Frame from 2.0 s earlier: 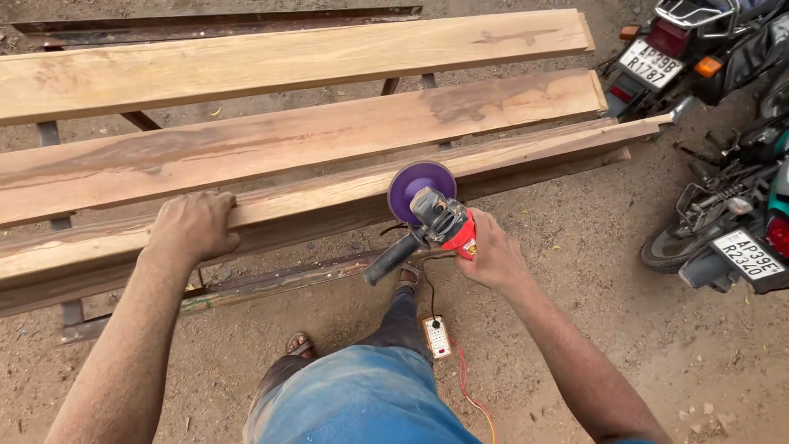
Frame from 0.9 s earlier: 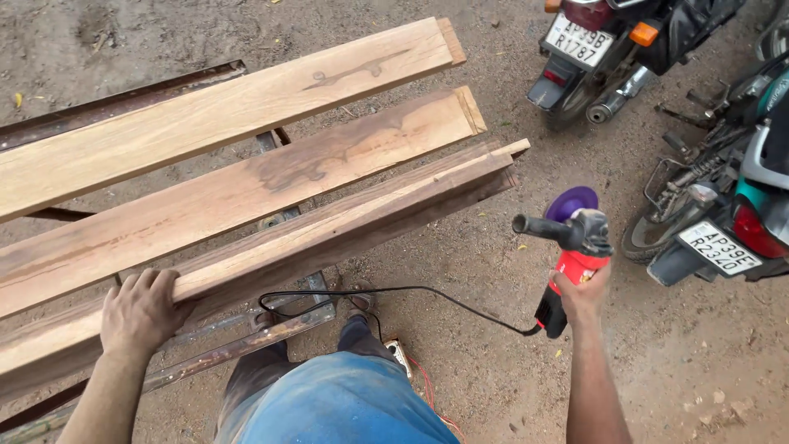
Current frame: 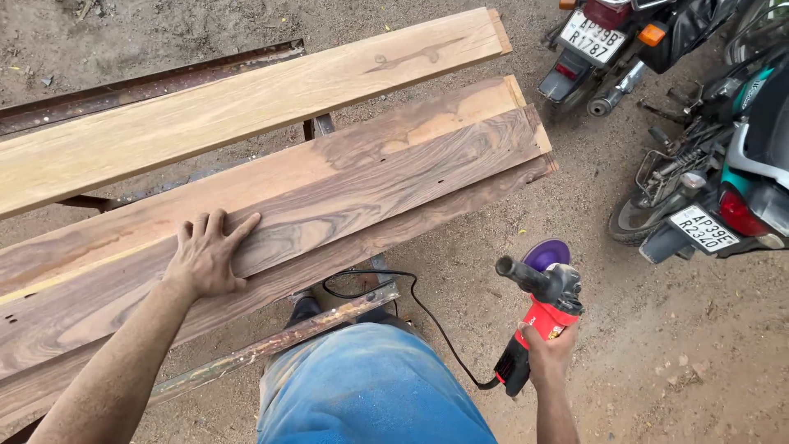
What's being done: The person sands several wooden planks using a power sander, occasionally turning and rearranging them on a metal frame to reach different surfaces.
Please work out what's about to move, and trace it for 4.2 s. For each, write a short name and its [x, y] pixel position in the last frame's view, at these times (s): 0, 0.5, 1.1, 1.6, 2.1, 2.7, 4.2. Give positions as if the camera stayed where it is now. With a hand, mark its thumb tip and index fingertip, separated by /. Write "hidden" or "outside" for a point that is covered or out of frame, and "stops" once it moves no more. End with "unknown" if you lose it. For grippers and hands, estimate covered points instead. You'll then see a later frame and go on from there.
red power sander with purple disc: [550, 308] [555, 345] [437, 252] [340, 252] [239, 306] [443, 224] [451, 218]
notched two-tone wooden plank: [166, 274] [166, 310] [120, 279] [31, 291] stops
left hand: [244, 292]/[257, 214] [254, 320]/[282, 256] [221, 250]/[217, 236] [268, 314]/[270, 282] [172, 380]/[158, 360] [385, 269]/[377, 244] [392, 264]/[380, 234]
right hand: [523, 325]/[553, 310] [523, 358]/[562, 341] [424, 284]/[449, 246] [364, 283]/[381, 240] [256, 346]/[263, 288] [453, 261]/[462, 221] [476, 218]/[474, 227]

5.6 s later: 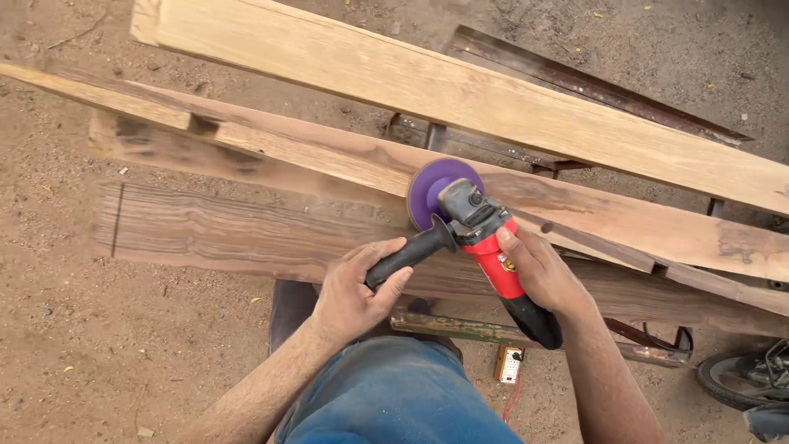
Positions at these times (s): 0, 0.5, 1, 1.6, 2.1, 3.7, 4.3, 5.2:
red power sander with purple disc: [483, 234] [549, 243] outside [659, 413] [504, 232] [474, 249] [564, 401] [477, 319]
notched two-tone wooden plank: [542, 231] [542, 231] [542, 231] [542, 231] [542, 231] [542, 231] [585, 213] [512, 197]
left hand: [407, 273]/[398, 241] [396, 286]/[411, 219] [392, 279]/[401, 248] [610, 425]/[601, 350] [446, 234]/[443, 226] [424, 240]/[422, 242] [418, 211]/[437, 132] [404, 253]/[396, 223]
right hand: [504, 231]/[486, 241] [544, 278]/[569, 229] outside [595, 423]/[616, 408] [526, 240]/[515, 238] unknown

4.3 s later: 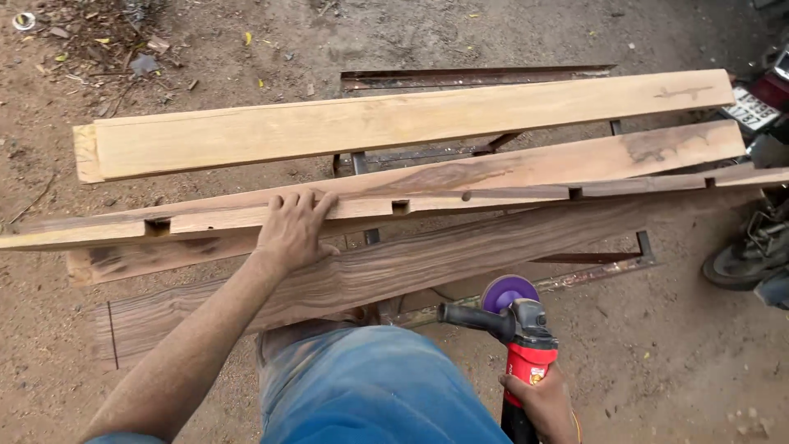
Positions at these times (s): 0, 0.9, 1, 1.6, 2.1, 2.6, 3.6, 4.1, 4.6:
red power sander with purple disc: [528, 345] [427, 316] [381, 295] [275, 279] [406, 258] [147, 295] [243, 279] [19, 306] [217, 315]
notched two-tone wooden plank: [462, 201] [397, 214] stops
left hand: [340, 257]/[328, 195] [341, 294]/[332, 274] [336, 322]/[321, 303] [242, 305]/[239, 308] [365, 270]/[367, 273] [115, 330]/[105, 332] [199, 300]/[199, 299] [3, 344]/outside [178, 344]/[177, 344]
right hand: [505, 379]/[527, 358] [416, 353]/[433, 328] [379, 330]/[394, 301] [270, 282]/[287, 279] [410, 262]/[411, 265] [145, 290]/[174, 290] [246, 281]/[269, 280] outside/[36, 291] [209, 320]/[240, 315]

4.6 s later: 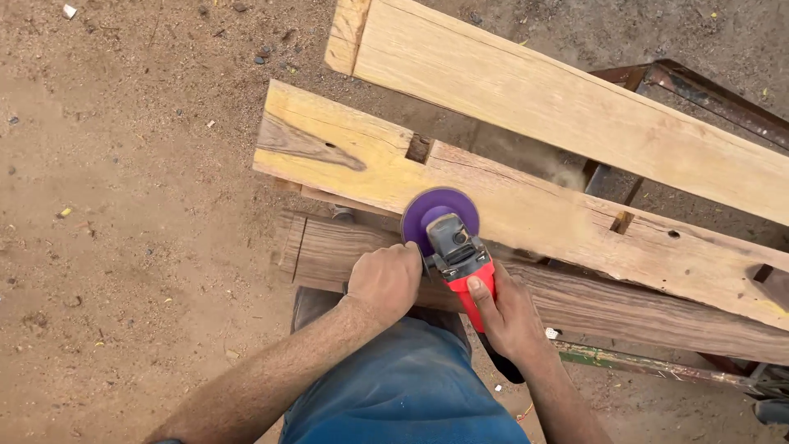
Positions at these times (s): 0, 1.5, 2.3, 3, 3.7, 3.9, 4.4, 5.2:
red power sander with purple disc: [462, 263] [468, 170] [607, 253] [617, 322] [644, 296] [626, 250] [560, 203] [688, 253]
left hand: [408, 267]/[405, 266] [411, 186]/[403, 183] [562, 242]/[557, 235] [593, 334]/[572, 353] [613, 321]/[603, 304] [588, 285]/[582, 275] [519, 233]/[510, 224] [637, 252]/[631, 249]
right hand: [473, 277]/[478, 269] [486, 186]/[487, 194] [627, 264]/[608, 260] [588, 360]/[600, 313] [644, 312]/[622, 283] [633, 263]/[613, 255] [586, 223]/[578, 229] [716, 277]/[696, 280]

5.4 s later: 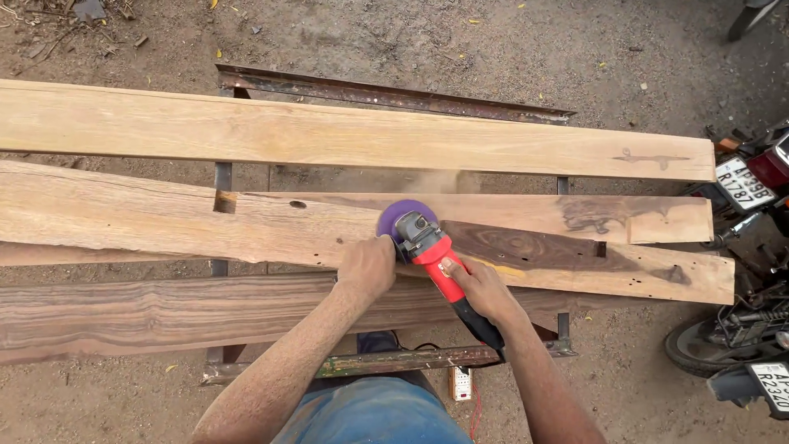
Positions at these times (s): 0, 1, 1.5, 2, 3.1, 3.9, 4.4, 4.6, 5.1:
red power sander with purple disc: [428, 247] [258, 258] [419, 299] [573, 296] [192, 267] [628, 321] [596, 295] [494, 274] [505, 262]
left hand: [384, 254]/[381, 252] [209, 283]/[204, 280] [370, 300]/[367, 294] [533, 285]/[532, 282] [160, 301]/[155, 292] [596, 316]/[585, 305] [557, 286]/[547, 278] [452, 282]/[444, 278] [461, 277]/[453, 271]
right hand: [447, 261]/[448, 265] [287, 274]/[296, 277] [435, 325]/[436, 327] [582, 320]/[566, 323] [221, 289]/[254, 284] [646, 348]/[628, 354] [616, 319]/[594, 319] [522, 293]/[510, 298] [537, 282]/[524, 276]

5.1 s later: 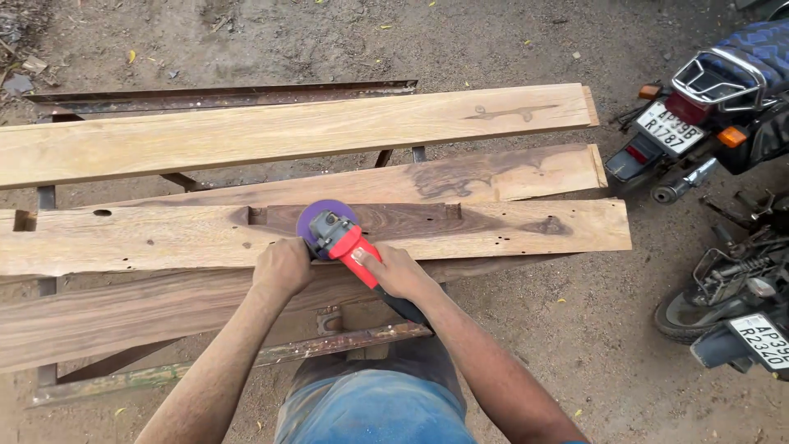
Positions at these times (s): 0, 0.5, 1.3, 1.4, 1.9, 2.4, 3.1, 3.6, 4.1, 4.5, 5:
red power sander with purple disc: [344, 241] [535, 257] [318, 220] [271, 225] [365, 255] [552, 231] [672, 232] [524, 246] [654, 275] [608, 276] [434, 283]
left hand: [304, 262]/[299, 257] [502, 254]/[487, 248] [272, 240]/[270, 239] [228, 250]/[224, 248] [328, 282]/[318, 273] [508, 243]/[501, 236] [646, 237]/[625, 228] [495, 252]/[483, 248] [617, 262]/[607, 258] [570, 268]/[561, 260] [396, 298]/[381, 295]
right hand: [361, 253]/[370, 252] [549, 279]/[544, 281] [332, 232]/[349, 246] [284, 236]/[303, 243] [381, 265]/[387, 259] [572, 243]/[569, 248] [689, 249]/[677, 260] [555, 259]/[545, 263] [670, 299]/[657, 298] [629, 294]/[613, 293] [465, 294]/[465, 304]

